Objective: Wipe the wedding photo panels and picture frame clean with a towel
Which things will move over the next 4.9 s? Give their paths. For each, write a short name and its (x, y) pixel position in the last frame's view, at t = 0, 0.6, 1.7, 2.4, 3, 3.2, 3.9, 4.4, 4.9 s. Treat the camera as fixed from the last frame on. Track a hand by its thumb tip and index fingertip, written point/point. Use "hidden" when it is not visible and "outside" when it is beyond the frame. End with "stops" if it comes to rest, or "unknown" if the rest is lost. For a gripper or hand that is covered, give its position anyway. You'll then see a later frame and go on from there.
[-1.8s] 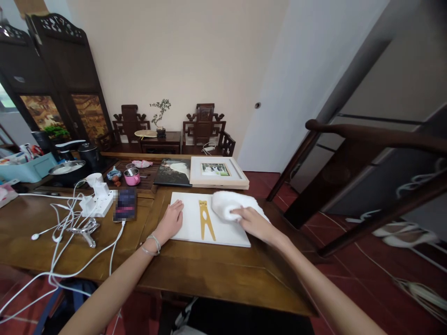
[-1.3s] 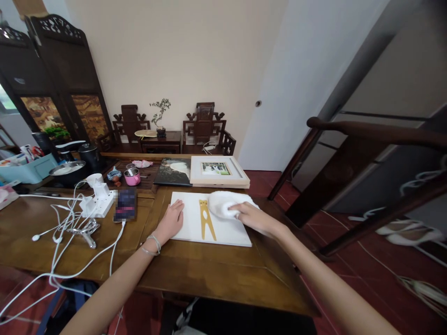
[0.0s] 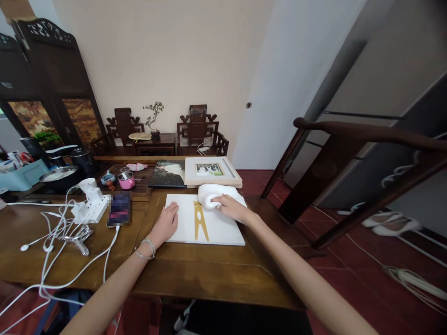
white towel: (217, 195) (221, 212) (204, 200) (202, 210) (193, 231) (198, 220) (203, 195) (238, 235) (220, 198)
left hand: (176, 214)/(182, 209) (176, 215)/(182, 208) (178, 215)/(181, 206) (178, 214)/(181, 206) (171, 202)/(176, 198) (179, 211)/(181, 205) (179, 214)/(182, 206) stops
right hand: (220, 207)/(209, 205) (224, 224)/(211, 219) (202, 219)/(192, 215) (201, 228)/(191, 223) (198, 252)/(184, 250) (208, 239)/(195, 239) (201, 198)/(193, 195) (255, 259)/(237, 252) (223, 206)/(214, 205)

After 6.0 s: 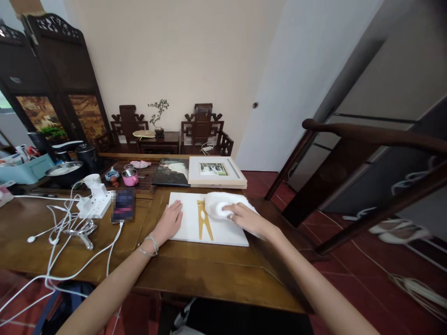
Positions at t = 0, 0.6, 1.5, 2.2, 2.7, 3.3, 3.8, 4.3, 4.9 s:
white towel: (226, 206) (221, 201) (211, 201) (209, 215) (204, 219) (204, 202) (209, 214) (190, 192) (239, 233)
right hand: (231, 214)/(220, 210) (220, 209)/(210, 208) (207, 216)/(197, 211) (210, 231)/(197, 227) (206, 243)/(194, 239) (192, 220)/(186, 212) (217, 225)/(205, 229) (188, 196)/(179, 196) (252, 253)/(238, 246)

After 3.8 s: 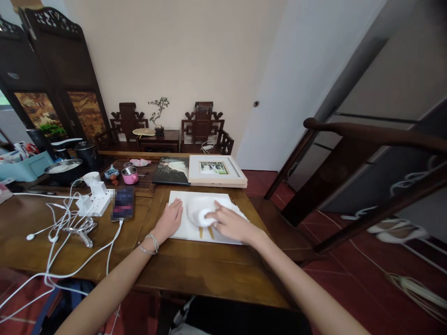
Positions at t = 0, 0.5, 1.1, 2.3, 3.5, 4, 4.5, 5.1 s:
white towel: (210, 213) (190, 190) (240, 232) (233, 222) (217, 196) (216, 230) (207, 200) (207, 200)
right hand: (217, 223)/(205, 227) (188, 194)/(180, 194) (252, 252)/(239, 245) (243, 232)/(230, 226) (204, 207)/(198, 203) (212, 255)/(203, 252) (196, 219)/(190, 215) (196, 215)/(192, 211)

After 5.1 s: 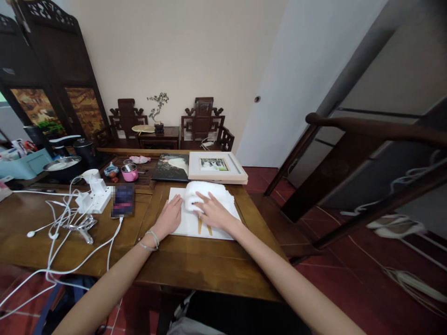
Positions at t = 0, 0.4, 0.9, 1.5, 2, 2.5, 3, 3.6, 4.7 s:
white towel: (207, 196) (195, 218) (199, 190) (229, 197) (230, 203) (231, 204) (232, 205) (238, 232) (233, 223)
left hand: (181, 208)/(185, 199) (168, 192)/(174, 188) (183, 208)/(187, 202) stops
right hand: (196, 211)/(191, 207) (187, 243)/(180, 240) (189, 196)/(186, 198) (222, 202)/(219, 198) (227, 206)/(223, 208) (228, 208)/(225, 212) (227, 206)/(223, 212) (245, 251)/(237, 242) (224, 230)/(218, 225)

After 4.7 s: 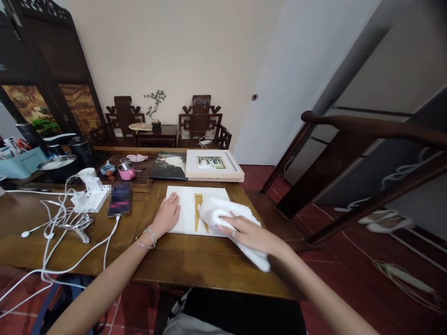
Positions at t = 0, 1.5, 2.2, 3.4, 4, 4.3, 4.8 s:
white towel: (228, 221) (202, 225) (190, 209) (227, 200) (222, 190) (228, 207) (220, 195)
left hand: (179, 206)/(182, 198) (176, 207)/(182, 198) (163, 190)/(168, 184) (179, 206)/(184, 198) stops
right hand: (219, 228)/(214, 222) (200, 249)/(196, 249) (178, 232)/(175, 229) (224, 206)/(220, 202) (217, 187)/(214, 191) (226, 211)/(222, 213) (212, 190)/(208, 193)

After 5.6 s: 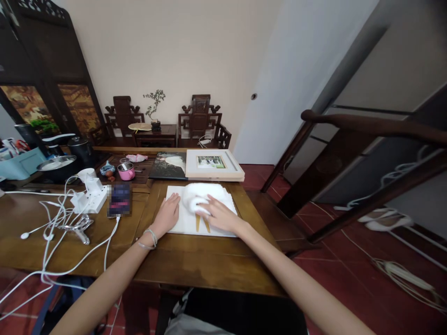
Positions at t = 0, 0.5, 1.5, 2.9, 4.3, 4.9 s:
white towel: (205, 199) (194, 220) (234, 224) (259, 266) (235, 225) (235, 225)
white wedding photo panel with gold stand: (203, 209) (203, 211) (201, 210) (199, 235) (162, 182) (171, 155)
left hand: (178, 206)/(184, 199) (169, 194)/(173, 190) (172, 206)/(169, 197) (174, 252)/(177, 238) (171, 210)/(171, 196) unknown
right hand: (196, 212)/(192, 210) (195, 240)/(190, 241) (233, 245)/(227, 245) (223, 217)/(215, 219) (193, 200)/(169, 185) (198, 172)/(180, 155)

